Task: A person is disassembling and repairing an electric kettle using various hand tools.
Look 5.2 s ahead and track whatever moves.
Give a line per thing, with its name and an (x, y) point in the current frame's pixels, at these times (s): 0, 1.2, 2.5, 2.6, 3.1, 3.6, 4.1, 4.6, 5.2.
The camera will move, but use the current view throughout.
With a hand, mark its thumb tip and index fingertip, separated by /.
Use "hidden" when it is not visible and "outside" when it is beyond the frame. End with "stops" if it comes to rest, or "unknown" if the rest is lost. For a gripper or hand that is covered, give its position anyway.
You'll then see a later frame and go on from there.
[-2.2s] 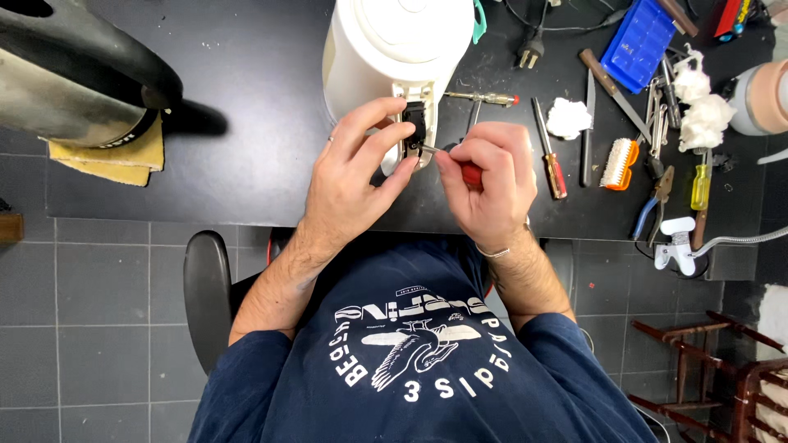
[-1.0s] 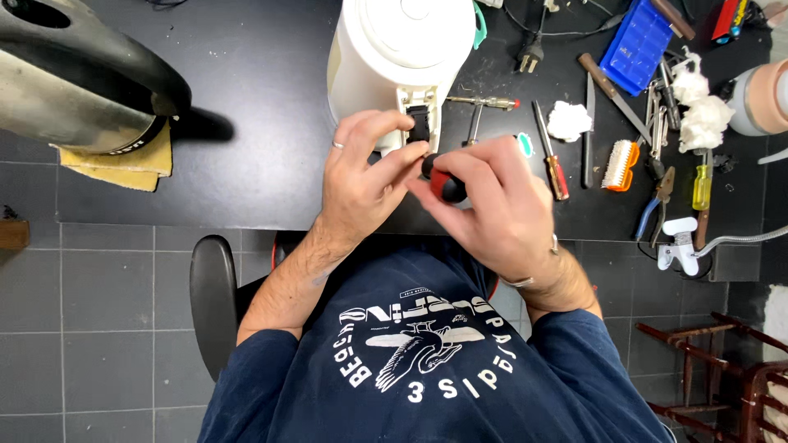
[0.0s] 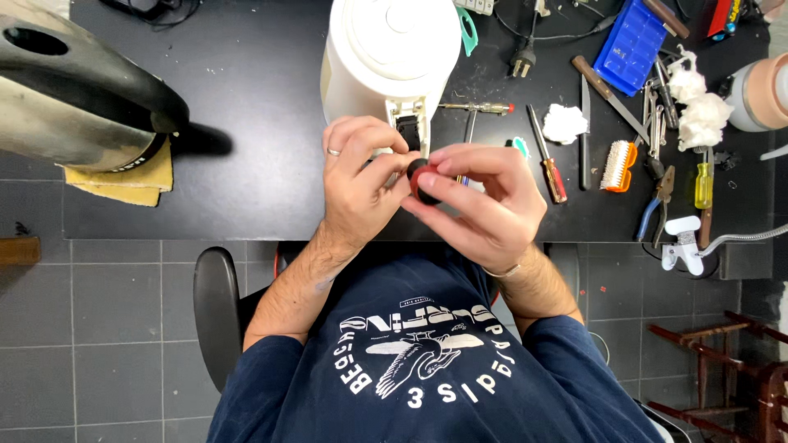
stubby red and black screwdriver: (422, 180) (437, 170) (483, 198) (483, 200) (479, 207) (483, 208) (477, 206) stops
right hand: (403, 190)/(426, 175) (422, 196)/(448, 178) (463, 212)/(513, 221) (464, 213)/(512, 222) (463, 216)/(501, 225) (467, 215)/(502, 223) (465, 214)/(495, 221) (461, 214)/(488, 221) (459, 213)/(489, 218)

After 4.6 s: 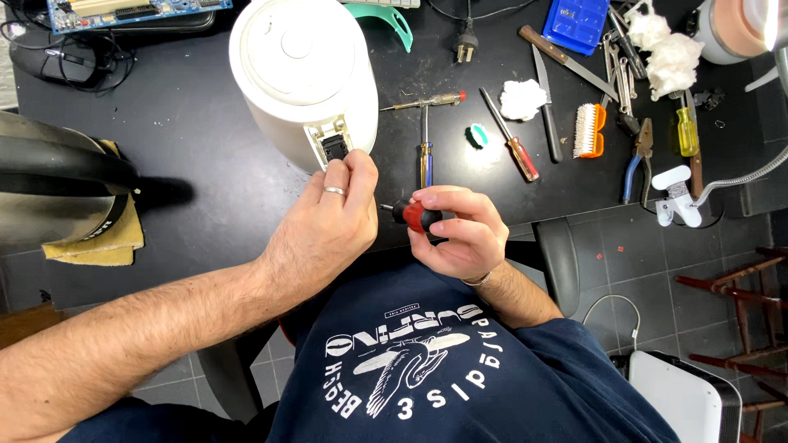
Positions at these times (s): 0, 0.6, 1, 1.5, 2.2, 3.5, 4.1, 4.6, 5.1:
stubby red and black screwdriver: (415, 215) (414, 213) (409, 209) (410, 210) (564, 116) (430, 173) (385, 191) (388, 197) (387, 198)
left hand: (340, 174)/(344, 182) (337, 174)/(345, 174) (294, 187)/(303, 218) (362, 206)/(331, 190) (366, 213)/(353, 200) (354, 189)/(328, 134) (325, 184)/(320, 149) stops
right hand: (407, 225)/(433, 228) (404, 224)/(434, 225) (408, 211)/(432, 209) (375, 208)/(376, 192) (527, 104)/(517, 110) (394, 177)/(393, 162) (353, 190)/(356, 185) (357, 191)/(363, 194) (355, 192)/(357, 188)

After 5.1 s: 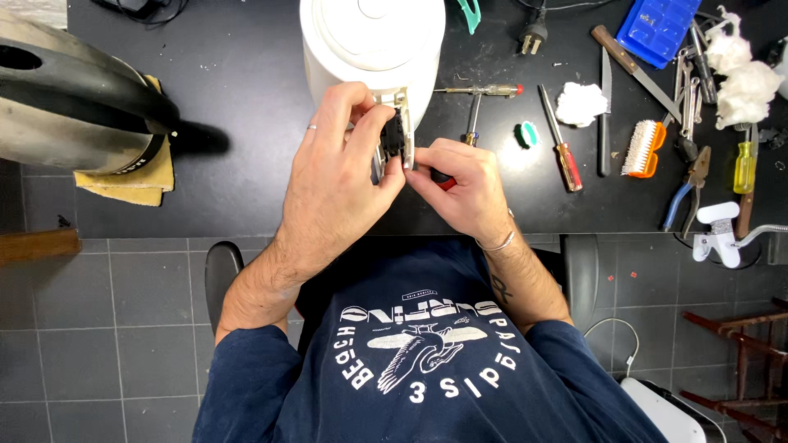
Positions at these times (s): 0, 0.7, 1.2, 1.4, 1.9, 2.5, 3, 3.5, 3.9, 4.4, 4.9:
white electric kettle: (372, 62) (374, 57) (372, 41) (376, 39) (385, 47) (383, 39) (381, 34) (369, 44) (376, 66) stops
stubby red and black screwdriver: (443, 180) (505, 155) (587, 166) (631, 168) (638, 164) hidden hidden hidden (628, 164) stops
black-handled serrated knife: (605, 113) (605, 113) (605, 113) (605, 113) (605, 113) (613, 104) (609, 107) (636, 119) (469, 218) (451, 226) (446, 227)
left hand: (386, 154)/(387, 117) (404, 160)/(376, 141) (389, 150)/(401, 157) (398, 150)/(404, 156) (392, 146)/(411, 163) (392, 150)/(413, 166) (387, 153)/(412, 168) (416, 168)/(421, 151) (437, 178)/(417, 144) (423, 170)/(419, 132) (420, 171)/(418, 144)
right hand: (406, 168)/(408, 165) (502, 154)/(487, 138) (572, 162)/(590, 161) (617, 159)/(635, 164) (624, 159)/(634, 165) (613, 130)/(625, 117) (608, 130)/(621, 115) (622, 147)/(615, 121) (466, 231)/(467, 191) (449, 237)/(445, 196) (444, 237)/(442, 194)

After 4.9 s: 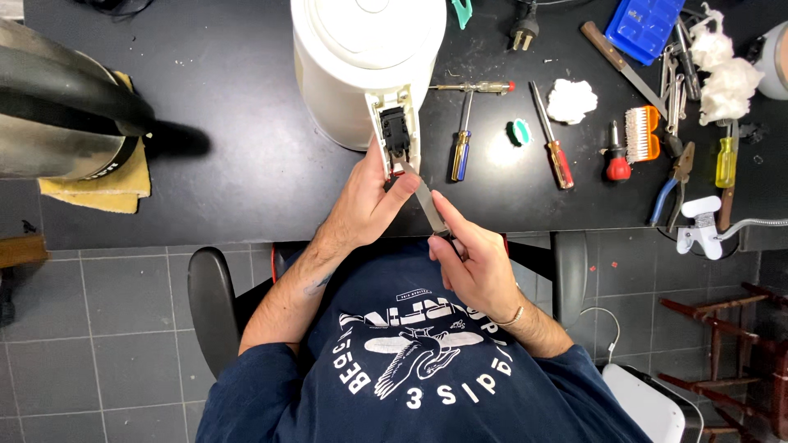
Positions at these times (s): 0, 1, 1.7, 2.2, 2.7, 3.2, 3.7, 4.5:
white electric kettle: (368, 70) (363, 70) (364, 68) (355, 95) (355, 95) (355, 95) (355, 95) (371, 72)
black-handled serrated knife: (440, 229) (427, 227) (424, 225) (491, 168) (507, 172) (512, 201) (476, 217) (470, 224)
left hand: (414, 174)/(411, 146) (411, 173)/(406, 155) (410, 171)/(407, 158) (395, 191)/(373, 153) outside/(509, 434) (411, 416)/(471, 415) (401, 178)/(362, 136) (413, 175)/(416, 147)
right hand: (438, 240)/(436, 197) (430, 238)/(421, 196) (422, 240)/(425, 198) (481, 183)/(501, 150) (506, 181)/(517, 174) (523, 199)/(526, 207) (492, 221)/(481, 235) (482, 235)/(471, 235)

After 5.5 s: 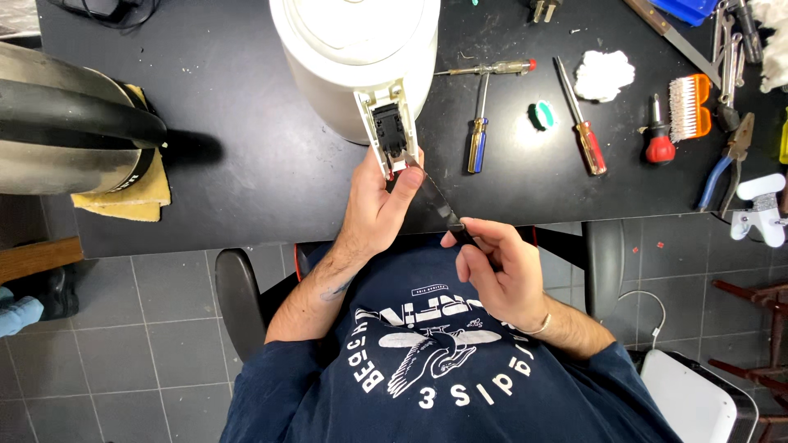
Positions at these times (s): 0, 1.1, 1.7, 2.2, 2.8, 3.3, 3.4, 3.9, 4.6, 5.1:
black-handled serrated knife: (454, 226) (454, 230) (456, 228) (458, 228) (459, 230) (446, 226) (444, 225) (465, 226) (491, 225) (490, 216)
left hand: (416, 167)/(418, 157) (399, 162)/(415, 160) (410, 166)/(418, 159) (401, 163)/(417, 157) (407, 162)/(417, 154) (406, 161)/(418, 155) (406, 162)/(418, 156) (418, 175)/(418, 156) (426, 174)/(421, 126) (413, 167)/(423, 122)
right hand: (468, 245)/(463, 220) (472, 248)/(461, 229) (471, 249)/(463, 225) (472, 248)/(467, 224) (479, 250)/(467, 231) (457, 247)/(455, 229) (453, 242)/(452, 224) (466, 245)/(469, 228) (516, 243)/(501, 240) (524, 243)/(497, 224)

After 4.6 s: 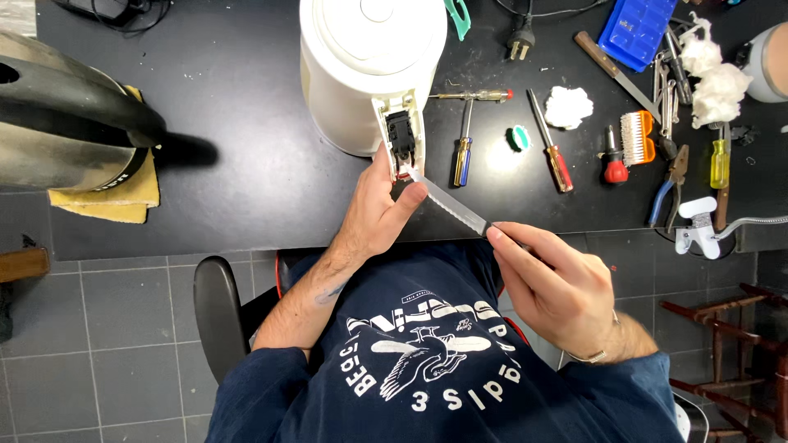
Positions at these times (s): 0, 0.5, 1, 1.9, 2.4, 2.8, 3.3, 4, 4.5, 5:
black-handled serrated knife: (484, 228) (484, 219) (468, 226) (504, 176) (473, 157) (499, 154) (537, 157) (470, 224) (453, 225) (453, 227)
left hand: (423, 183)/(417, 142) (415, 174)/(419, 138) (416, 170)/(419, 147) (413, 169)/(418, 171) (413, 166)/(420, 170) (411, 165)/(419, 166) (409, 164)/(417, 170) (421, 198)/(421, 152) (416, 182)/(421, 150) (410, 180)/(422, 150)
right hand: (506, 244)/(493, 241) (514, 243)/(490, 225) (479, 241)/(471, 233) (548, 202)/(532, 176) (562, 191)/(549, 226) (527, 188)/(530, 156) (565, 182)/(558, 152) (490, 232)/(460, 204) (457, 234)/(444, 214) (458, 238)/(448, 216)

